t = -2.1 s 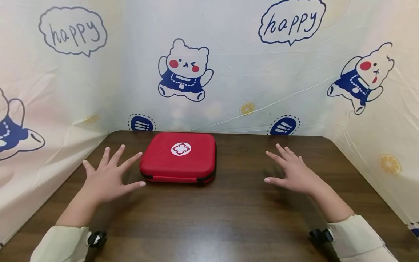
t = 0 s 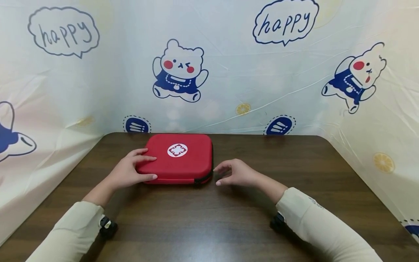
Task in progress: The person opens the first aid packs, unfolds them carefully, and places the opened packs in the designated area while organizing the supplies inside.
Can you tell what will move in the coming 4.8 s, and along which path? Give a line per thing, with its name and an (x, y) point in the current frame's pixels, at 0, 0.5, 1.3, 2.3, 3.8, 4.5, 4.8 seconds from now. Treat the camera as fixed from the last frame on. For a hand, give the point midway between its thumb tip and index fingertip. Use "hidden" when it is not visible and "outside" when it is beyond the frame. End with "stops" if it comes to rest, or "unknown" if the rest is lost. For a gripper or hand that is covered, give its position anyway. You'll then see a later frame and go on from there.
red zippered first aid case: (175, 158) (181, 155) (186, 153) (186, 153) (186, 155) (187, 158) (185, 159)
left hand: (149, 167) (156, 165) (161, 165) (162, 165) (159, 166) (158, 159) (165, 161)
right hand: (210, 178) (212, 174) (208, 173) (214, 172) (219, 157) (215, 172) (207, 180)

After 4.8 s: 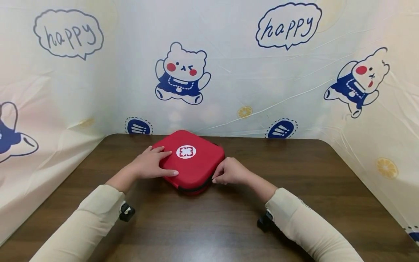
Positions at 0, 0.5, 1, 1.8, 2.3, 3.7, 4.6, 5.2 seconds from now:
red zippered first aid case: (187, 161) (185, 162) (187, 161) (191, 162) (189, 160) (177, 163) (179, 165) (185, 167)
left hand: (167, 163) (179, 171) (179, 171) (179, 170) (174, 171) (192, 178) (192, 181) (183, 190)
right hand: (208, 182) (206, 184) (217, 175) (226, 162) (222, 162) (206, 181) (212, 168) (222, 164)

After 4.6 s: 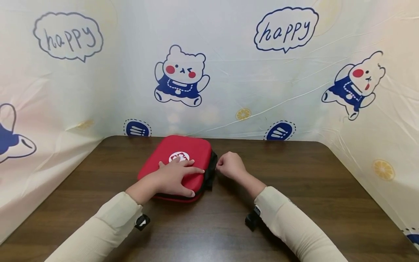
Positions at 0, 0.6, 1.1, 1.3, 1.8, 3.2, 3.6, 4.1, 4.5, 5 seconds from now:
red zippered first aid case: (178, 167) (183, 169) (183, 165) (185, 162) (185, 162) (180, 164) (181, 164) (185, 165) stops
left hand: (191, 183) (182, 191) (172, 186) (171, 182) (177, 175) (203, 171) (203, 174) (202, 179) (197, 183) (197, 182)
right hand: (211, 169) (221, 165) (221, 168) (219, 173) (213, 182) (212, 184) (216, 174) (222, 169) (230, 168) (223, 182)

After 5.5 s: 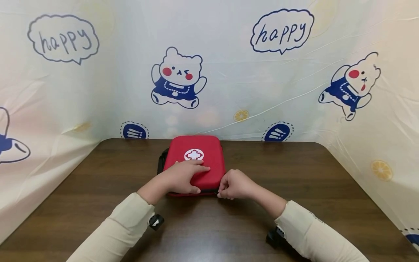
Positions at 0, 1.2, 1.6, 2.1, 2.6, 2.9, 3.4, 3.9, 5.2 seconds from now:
left hand: (197, 181) (198, 183) (190, 183) (170, 168) (158, 164) (160, 167) (161, 159) (165, 150) (162, 176)
right hand: (214, 197) (225, 180) (223, 181) (220, 176) (213, 171) (211, 171) (211, 174) (203, 177) (209, 170)

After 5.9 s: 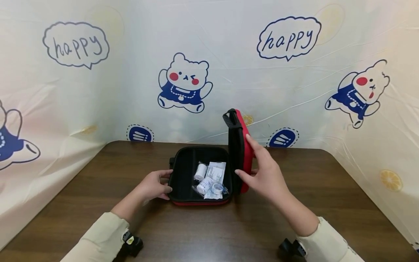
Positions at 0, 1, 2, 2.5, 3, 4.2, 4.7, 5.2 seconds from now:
red zippered first aid case: (216, 168) (229, 172) (232, 176) stops
right hand: (235, 156) (279, 158) (289, 189) (284, 183) (259, 170) (215, 178) (209, 188) (209, 188)

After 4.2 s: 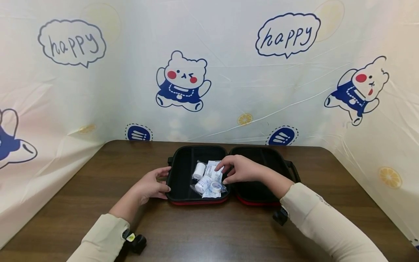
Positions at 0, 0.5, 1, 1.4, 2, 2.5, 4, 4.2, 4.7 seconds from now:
tape roll in clear wrapper: (216, 186) (216, 185) (216, 186) (217, 184) (230, 169) (240, 159) (268, 149) (273, 150) (271, 156)
right hand: (214, 177) (208, 188) (208, 187) (211, 185) (226, 169) (238, 157) (265, 147) (270, 148) (268, 154)

